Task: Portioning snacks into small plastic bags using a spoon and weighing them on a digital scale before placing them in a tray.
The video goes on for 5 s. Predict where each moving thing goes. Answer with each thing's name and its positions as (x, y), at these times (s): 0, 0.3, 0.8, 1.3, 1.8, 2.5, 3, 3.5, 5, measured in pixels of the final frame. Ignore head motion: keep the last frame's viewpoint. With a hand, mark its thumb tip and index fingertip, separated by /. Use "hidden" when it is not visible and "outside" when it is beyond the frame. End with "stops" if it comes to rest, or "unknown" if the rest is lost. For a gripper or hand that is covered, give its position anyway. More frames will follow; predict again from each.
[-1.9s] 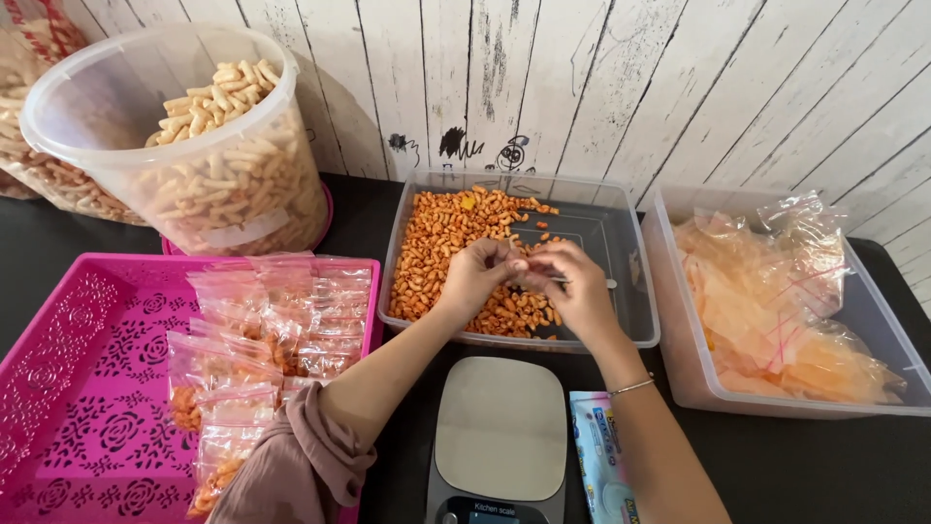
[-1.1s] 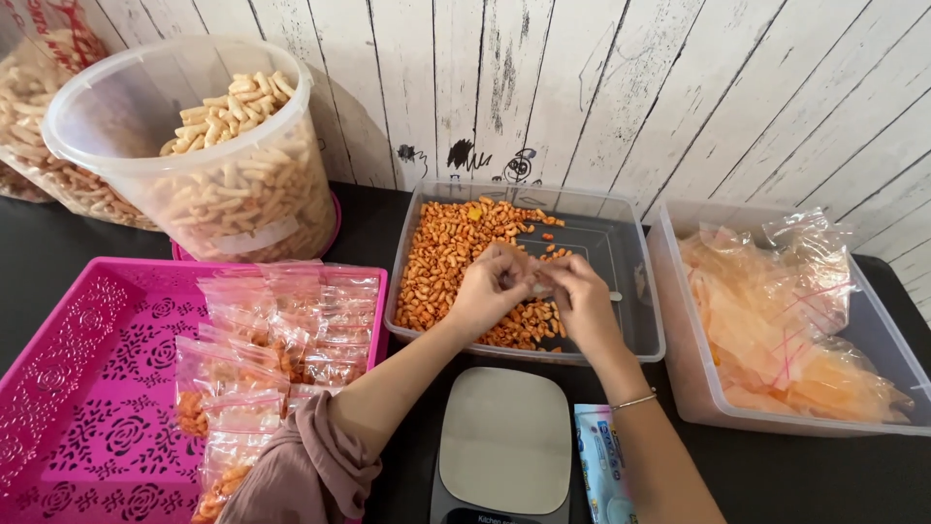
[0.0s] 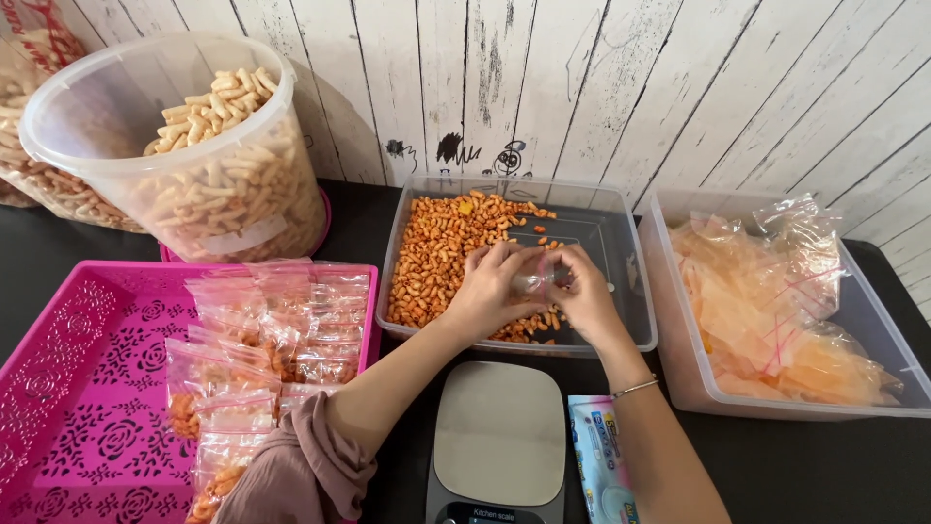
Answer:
small clear zip bag: (534, 277) (528, 272) (493, 242) (491, 239) (491, 240) (484, 234) (502, 254) (497, 250) (490, 242)
metal spoon: (604, 287) (604, 287) (604, 287) (545, 286) (545, 275) (557, 268) (568, 237) (565, 234) (581, 241)
left hand: (546, 314)/(539, 250) (542, 295)/(526, 257) (518, 252)/(490, 231) (516, 251)/(486, 231) (516, 253)/(487, 231) (506, 245)/(477, 220) (524, 268)/(494, 238) (518, 254)/(496, 233) (517, 255)/(485, 223)
right hand: (536, 283)/(539, 268) (552, 267)/(551, 259) (602, 307)/(601, 291) (576, 305)/(579, 300) (591, 243)/(571, 251) (625, 241)/(608, 247) (648, 224)/(623, 229) (651, 244)/(619, 236) (672, 224)/(645, 231)

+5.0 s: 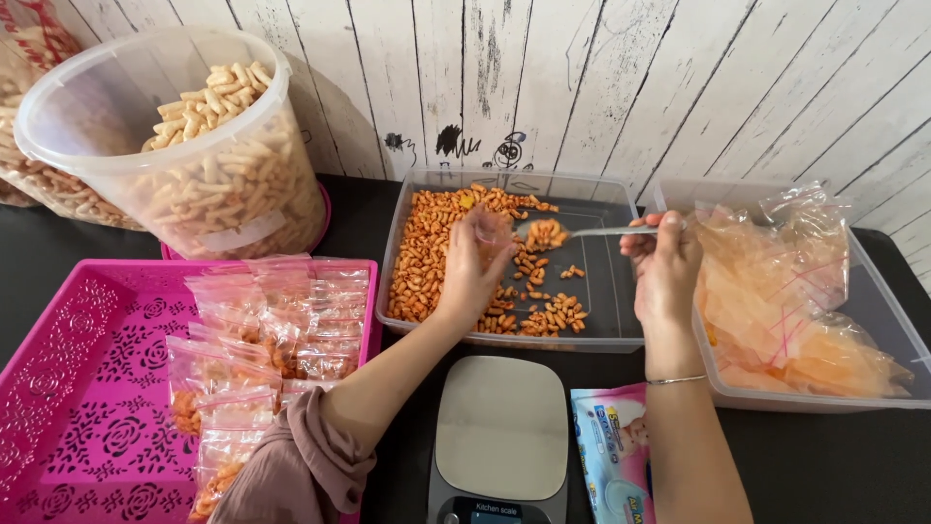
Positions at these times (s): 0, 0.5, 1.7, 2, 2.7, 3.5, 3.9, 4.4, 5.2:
small clear zip bag: (490, 236) (508, 245) (486, 232) (481, 229) (496, 242) (497, 251) (500, 264) (528, 245) (531, 246)
metal spoon: (582, 233) (554, 236) (540, 275) (554, 264) (557, 219) (561, 257) (545, 283) hidden hidden
left hand: (517, 248)/(485, 217) (533, 263)/(500, 213) (511, 241)/(473, 200) (504, 237)/(464, 197) (525, 252)/(477, 203) (532, 257)/(489, 209) (521, 251)/(497, 230) (530, 254)/(491, 215) (534, 267)/(520, 253)
right hand: (675, 215)/(648, 222) (624, 217)/(596, 225) (578, 248)/(557, 256) (619, 240)/(600, 243) (647, 218)/(621, 219) (628, 239)/(610, 239) (558, 249)/(571, 247) (513, 282)/(518, 260) (530, 269)/(537, 250)

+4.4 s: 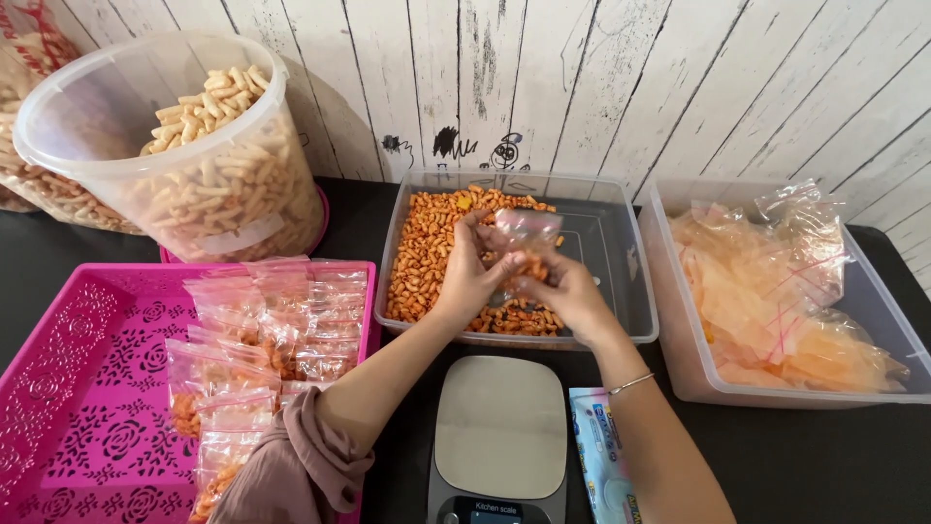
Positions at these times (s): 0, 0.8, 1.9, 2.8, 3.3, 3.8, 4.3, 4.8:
small clear zip bag: (524, 245) (526, 246) (523, 280) (522, 294) (527, 287) (530, 254) stops
left hand: (525, 254)/(487, 216) (530, 267)/(516, 253) (519, 264)/(519, 262) (521, 265)/(525, 256) (528, 265)/(514, 280) (534, 282)/(518, 254) (532, 285)/(509, 252) (534, 298)/(500, 267)
right hand: (508, 282)/(514, 260) (526, 269)/(532, 250) (534, 268)/(538, 267) (531, 264)/(529, 274) (549, 250)/(538, 278) (533, 261)/(535, 260) (530, 274)/(535, 250) (540, 261)/(542, 255)

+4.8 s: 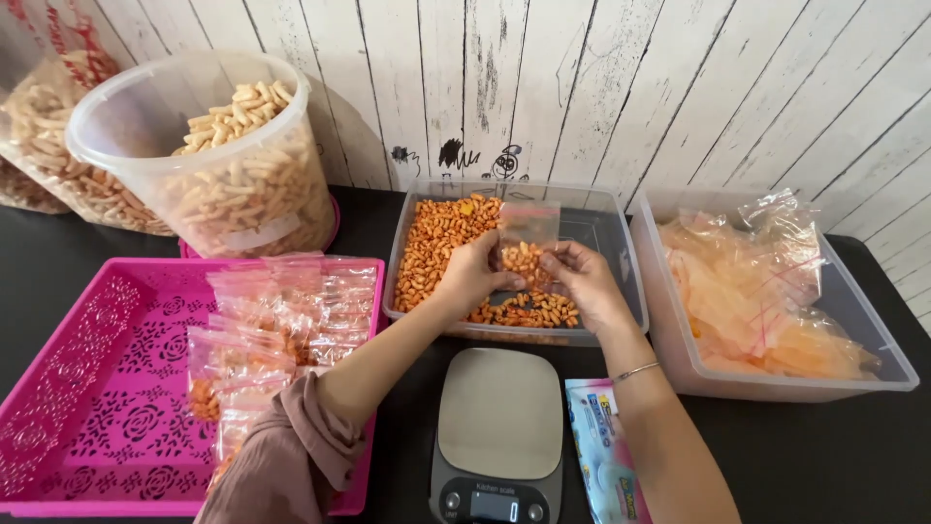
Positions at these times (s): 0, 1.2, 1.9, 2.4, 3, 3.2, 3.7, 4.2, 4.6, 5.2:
small clear zip bag: (527, 245) (503, 379) (503, 381) (501, 382) (512, 359) (511, 347) (321, 345) (147, 418) (198, 398) (189, 408)
left hand: (533, 289)/(503, 262) (481, 348)/(470, 314) (469, 335)/(465, 319) (485, 348)/(478, 330) (493, 337)/(496, 327) (484, 331)/(490, 322) (293, 308)/(304, 299) (80, 382)/(87, 399) (172, 361)/(174, 376) (210, 420)/(182, 402)
right hand: (539, 256)/(541, 251) (529, 350)/(546, 327) (547, 345)/(556, 342) (517, 350)/(520, 341) (538, 340)/(534, 325) (556, 325)/(551, 314) (527, 283)/(525, 277) (519, 281)/(520, 286) (521, 285)/(522, 290) (519, 288)/(520, 296)

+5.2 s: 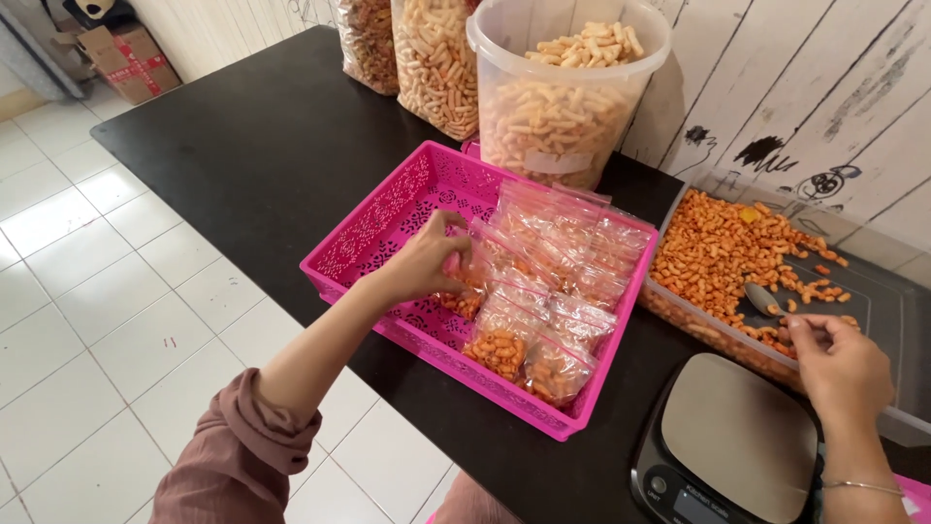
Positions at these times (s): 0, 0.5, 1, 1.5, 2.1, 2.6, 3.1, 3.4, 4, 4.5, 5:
left hand: (474, 297)/(461, 272) (466, 310)/(478, 244) (458, 299)/(452, 233) (470, 301)/(470, 255) (651, 272)/(649, 251) (864, 348)/(840, 341) (917, 358)/(863, 364) (914, 359)/(865, 368) stops
right hand: (798, 320)/(789, 328) (798, 320)/(787, 331) (796, 320)/(789, 331) (799, 319)/(786, 331) (823, 323)/(810, 323) (924, 420)/(915, 400) outside outside outside outside outside

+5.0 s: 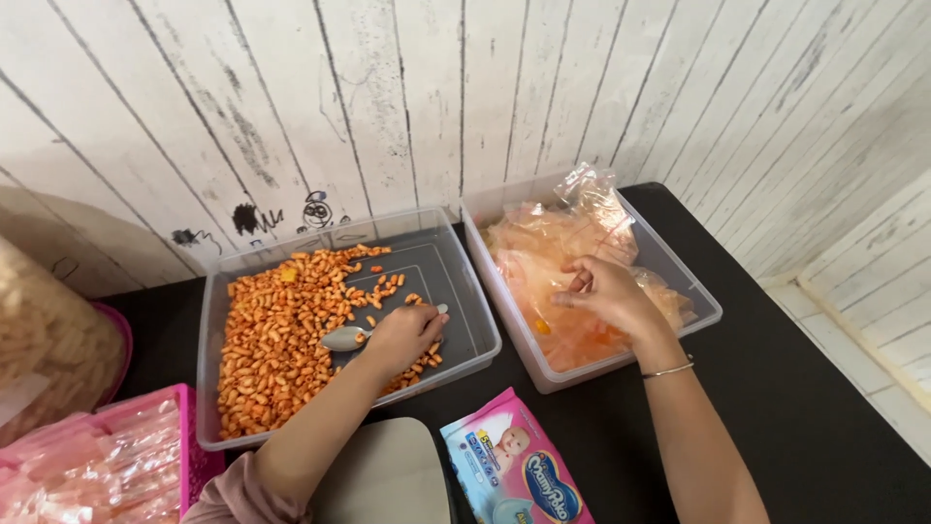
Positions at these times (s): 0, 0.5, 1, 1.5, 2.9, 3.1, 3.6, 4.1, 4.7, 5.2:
small clear zip bag: hidden (573, 274) (540, 254) (364, 297) (348, 332) (341, 333) (349, 340) (358, 343) (370, 339) (367, 347)
left hand: (444, 317)/(431, 338) (442, 313)/(428, 337) (438, 304)/(429, 316) (312, 284)/(298, 272) (344, 333)/(335, 346) (340, 331)/(335, 346) (378, 365)/(340, 307) (361, 359)/(352, 320) (368, 344)/(353, 326) (385, 373)/(350, 313)
right hand: (551, 301)/(564, 273) (554, 298)/(564, 271) (532, 270)/(544, 234) (386, 294)/(387, 276) (361, 323)/(362, 314) (350, 327)/(334, 332) (360, 330)/(342, 326) (352, 344)/(354, 328) (387, 325)/(371, 332) (374, 343)/(361, 331)

